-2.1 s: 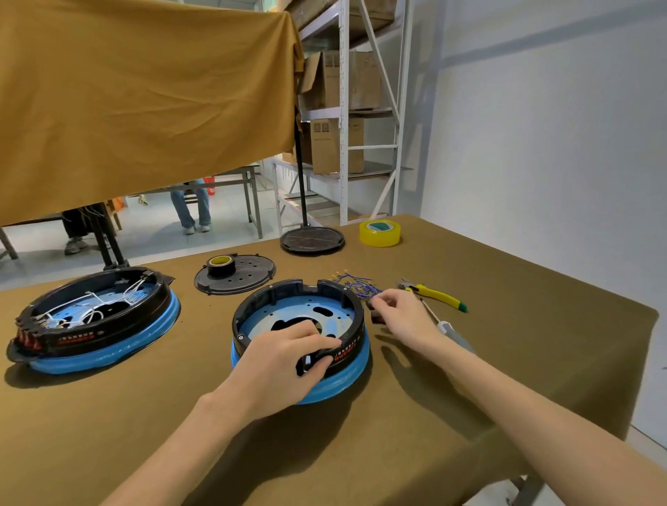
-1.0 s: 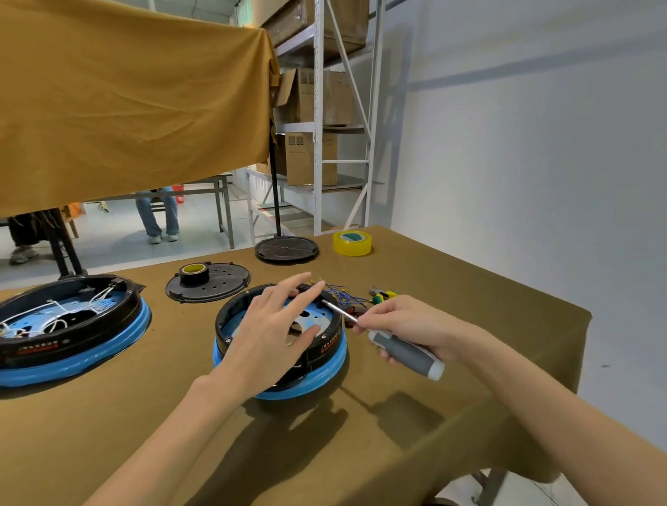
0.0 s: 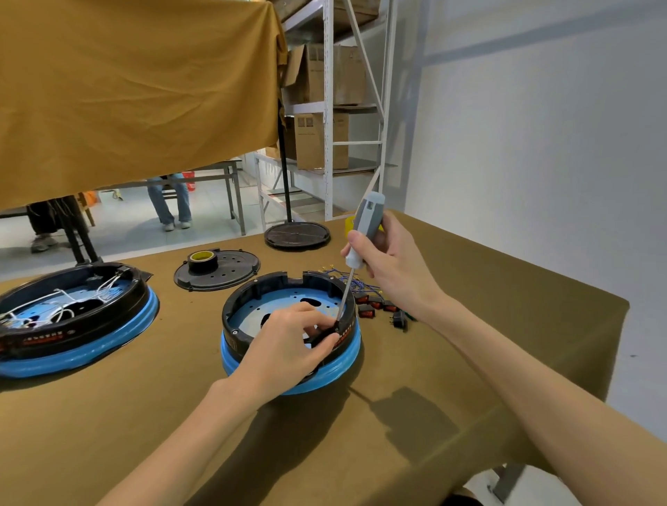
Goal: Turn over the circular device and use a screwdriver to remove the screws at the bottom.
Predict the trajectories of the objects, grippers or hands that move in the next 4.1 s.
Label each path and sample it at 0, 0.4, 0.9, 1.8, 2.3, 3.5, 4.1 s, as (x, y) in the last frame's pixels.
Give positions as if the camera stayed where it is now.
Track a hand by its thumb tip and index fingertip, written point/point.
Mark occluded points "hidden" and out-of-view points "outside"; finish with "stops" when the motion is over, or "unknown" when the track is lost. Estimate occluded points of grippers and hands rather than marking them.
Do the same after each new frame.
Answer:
blue and black circular device without wires: (291, 331) (292, 330) (285, 313) (305, 306) (334, 345) (331, 332) (329, 330)
gray-handled screwdriver: (361, 238) (390, 232) (399, 285) (320, 239) (323, 283) (270, 216) (262, 227)
left hand: (336, 335)/(342, 319) (340, 343)/(343, 316) (321, 308)/(320, 296) (276, 238)/(270, 268) (267, 322)/(266, 348) (258, 297)/(267, 337) (258, 297)/(268, 340)
right hand: (351, 231)/(353, 222) (380, 219)/(386, 214) (399, 285)/(389, 283) (292, 223)/(303, 245) (313, 290)/(307, 277) (263, 196)/(272, 197) (251, 214)/(262, 211)

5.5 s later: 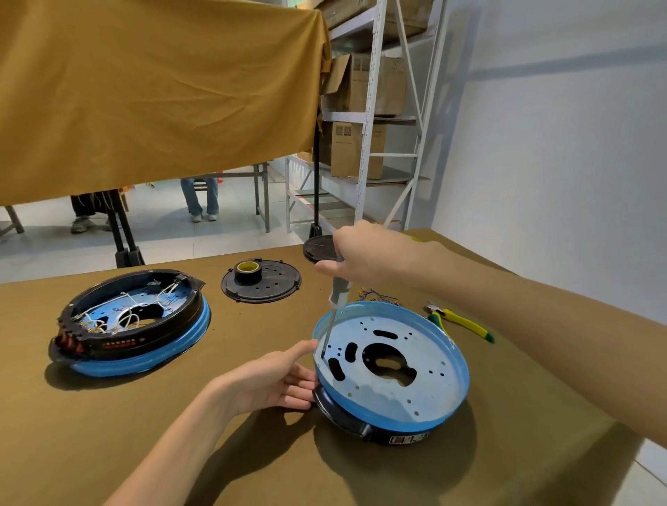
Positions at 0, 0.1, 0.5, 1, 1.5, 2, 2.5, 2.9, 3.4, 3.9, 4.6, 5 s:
right hand: (314, 262)/(345, 264) (321, 273)/(334, 262) (317, 272)/(331, 258) (325, 288)/(320, 259) (326, 300)/(324, 260) (306, 273)/(333, 257) (320, 275)/(331, 259) (325, 282)/(328, 262) (326, 288)/(322, 260) (316, 267)/(342, 254) (317, 282)/(328, 253) (315, 280)/(326, 253)

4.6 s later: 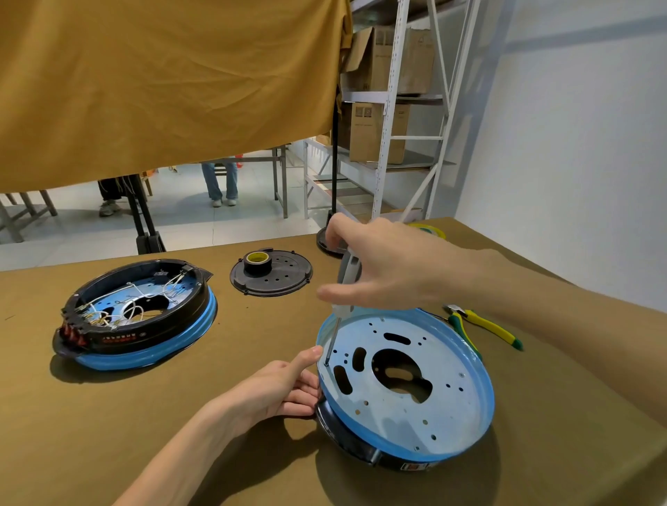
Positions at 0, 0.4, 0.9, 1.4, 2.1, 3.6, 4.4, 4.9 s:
right hand: (320, 285)/(335, 251) (318, 283)/(333, 251) (313, 266)/(339, 252) (323, 281)/(324, 244) (321, 265)/(342, 257) (317, 270)/(338, 246) (319, 282)/(323, 250) (315, 271)/(336, 254)

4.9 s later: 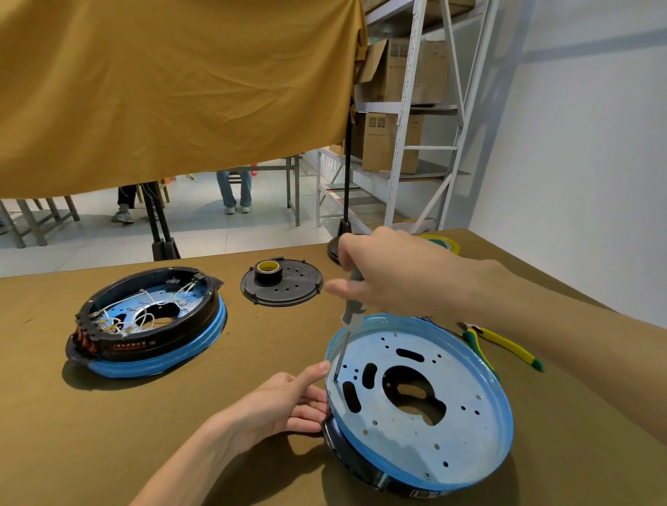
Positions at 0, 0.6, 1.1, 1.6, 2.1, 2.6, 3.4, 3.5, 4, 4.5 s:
blue and black circular device without wires: (417, 402) (417, 402) (417, 400) (391, 388) (327, 358) (347, 362) (362, 367) (361, 367) (358, 367) (320, 340)
gray-handled screwdriver: (354, 306) (341, 308) (355, 307) (421, 264) (444, 353) (435, 375) stops
left hand: (333, 365)/(331, 401) (335, 366)/(330, 401) (335, 369)/(332, 403) (316, 351)/(320, 391) (260, 326)/(271, 363) (280, 337)/(285, 376) (288, 349)/(289, 379) (288, 349)/(288, 379) (285, 342)/(289, 375) (256, 327)/(260, 356)
right hand: (324, 284)/(346, 267) (344, 310)/(326, 279) (330, 292)/(350, 267) (411, 254)/(412, 267) (424, 350)/(438, 350) (396, 309)/(395, 310) (287, 350)/(286, 350) (290, 347)/(288, 349) (320, 306)/(319, 308) (411, 336)/(411, 343)

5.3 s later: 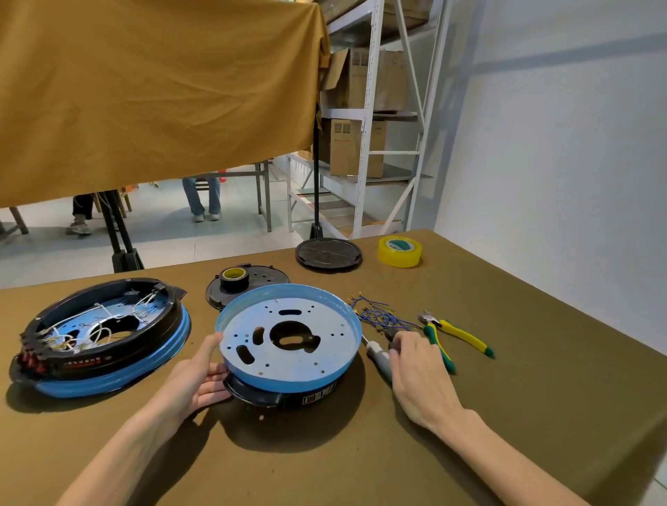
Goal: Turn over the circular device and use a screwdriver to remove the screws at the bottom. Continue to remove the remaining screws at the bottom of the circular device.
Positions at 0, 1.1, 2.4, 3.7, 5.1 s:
blue and black circular device without wires: (290, 343) (281, 347) (279, 339) (282, 341) (275, 351)
left hand: (225, 334)/(229, 363) (216, 341)/(218, 369) (220, 368)/(233, 377) (291, 341)/(299, 341) (313, 400)/(295, 395)
right hand: (389, 352)/(393, 351) (378, 369)/(365, 360) (302, 314)/(305, 312) (297, 351)/(288, 360) (343, 343)/(337, 330)

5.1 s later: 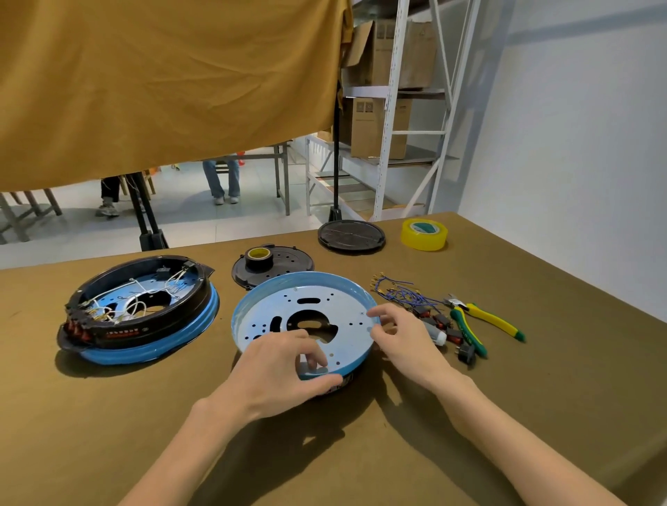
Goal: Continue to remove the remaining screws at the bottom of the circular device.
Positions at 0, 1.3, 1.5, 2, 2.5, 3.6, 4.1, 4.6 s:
blue and black circular device without wires: (304, 328) (314, 295) (314, 287) (333, 278) (315, 281) (306, 305) (306, 319) (337, 379)
gray-handled screwdriver: (431, 333) (431, 333) (431, 333) (431, 333) (431, 333) (411, 324) (429, 275) (341, 265)
left hand: (343, 376)/(324, 371) (315, 330)/(287, 263) (298, 304)/(275, 287) (330, 272)/(304, 250) (298, 302)/(313, 302) (273, 320)/(261, 337) (245, 311)/(240, 331) (268, 320)/(270, 345)
right hand: (370, 323)/(364, 310) (324, 288)/(331, 284) (332, 267)/(337, 268) (339, 238)/(328, 221) (325, 268)/(320, 244) (412, 328)/(417, 315) (425, 274)/(433, 270) (353, 241)/(354, 256)

